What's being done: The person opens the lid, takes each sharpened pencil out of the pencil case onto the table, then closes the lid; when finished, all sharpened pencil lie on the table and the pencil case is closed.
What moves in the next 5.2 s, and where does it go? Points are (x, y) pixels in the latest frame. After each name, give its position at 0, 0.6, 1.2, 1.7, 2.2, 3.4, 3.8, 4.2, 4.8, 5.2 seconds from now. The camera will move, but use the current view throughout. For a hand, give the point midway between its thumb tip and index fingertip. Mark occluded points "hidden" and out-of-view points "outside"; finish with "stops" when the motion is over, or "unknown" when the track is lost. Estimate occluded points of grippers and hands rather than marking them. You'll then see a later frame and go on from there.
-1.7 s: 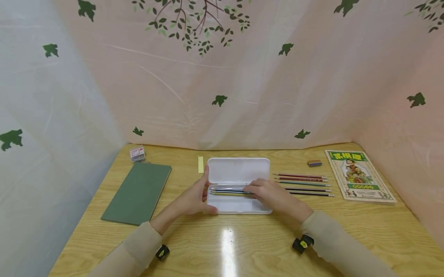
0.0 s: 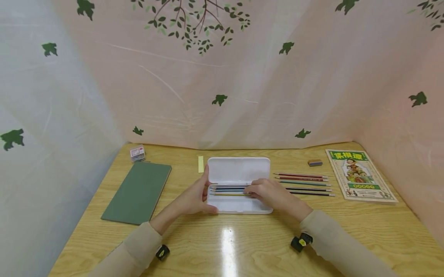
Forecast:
yellow pencil: (238, 195) (238, 194) (241, 188) (248, 183) (260, 181) (307, 190) (303, 193) (302, 194) (305, 198) (305, 198)
right hand: (248, 195) (248, 194) (254, 186) (260, 185) (267, 184) (323, 195) (321, 199) stops

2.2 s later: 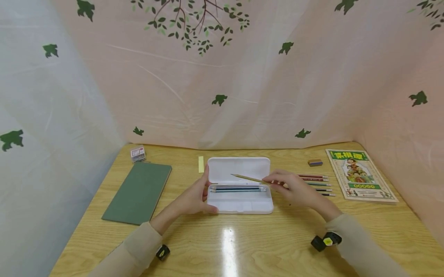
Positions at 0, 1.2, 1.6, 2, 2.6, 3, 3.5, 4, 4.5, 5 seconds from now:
yellow pencil: (259, 181) (307, 190) (303, 192) (302, 194) (304, 198) (304, 197) (309, 198) stops
right hand: (267, 184) (323, 194) (321, 198) (319, 199) (318, 199) (318, 199) (316, 192) (283, 182) (256, 190) (251, 194)

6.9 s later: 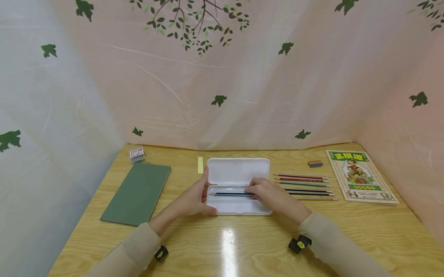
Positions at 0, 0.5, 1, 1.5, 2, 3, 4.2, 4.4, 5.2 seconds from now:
dark striped pencil: (237, 193) (238, 193) (240, 192) (264, 192) (307, 198) (307, 202) (313, 207) stops
right hand: (249, 195) (250, 195) (252, 194) (278, 194) (320, 201) (322, 203) (315, 192) (305, 184) (253, 195)

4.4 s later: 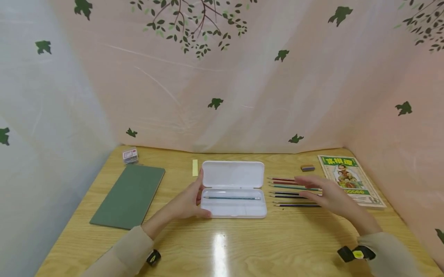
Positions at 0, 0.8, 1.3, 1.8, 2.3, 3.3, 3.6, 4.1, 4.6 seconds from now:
teal pencil: (232, 198) (232, 198) (232, 198) (232, 198) (234, 200) (235, 191) (241, 188) (259, 191) (299, 207)
right hand: (298, 187) (248, 197) (246, 198) (245, 198) (244, 198) (246, 193) (251, 194) (273, 196) (308, 209)

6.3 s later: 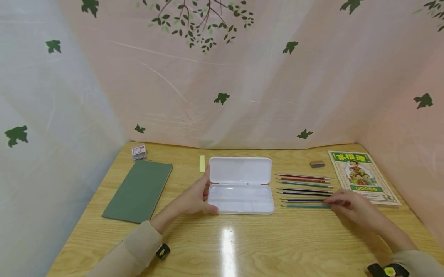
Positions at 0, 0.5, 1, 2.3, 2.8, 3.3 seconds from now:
white plastic pencil case: (241, 185) (241, 185) (241, 185) (241, 190) (241, 195) (238, 199)
left hand: (214, 186) (215, 186) (212, 177) (211, 171) (211, 176) (211, 188)
right hand: (328, 204) (312, 177) (283, 173) (275, 176) (274, 181) (269, 193)

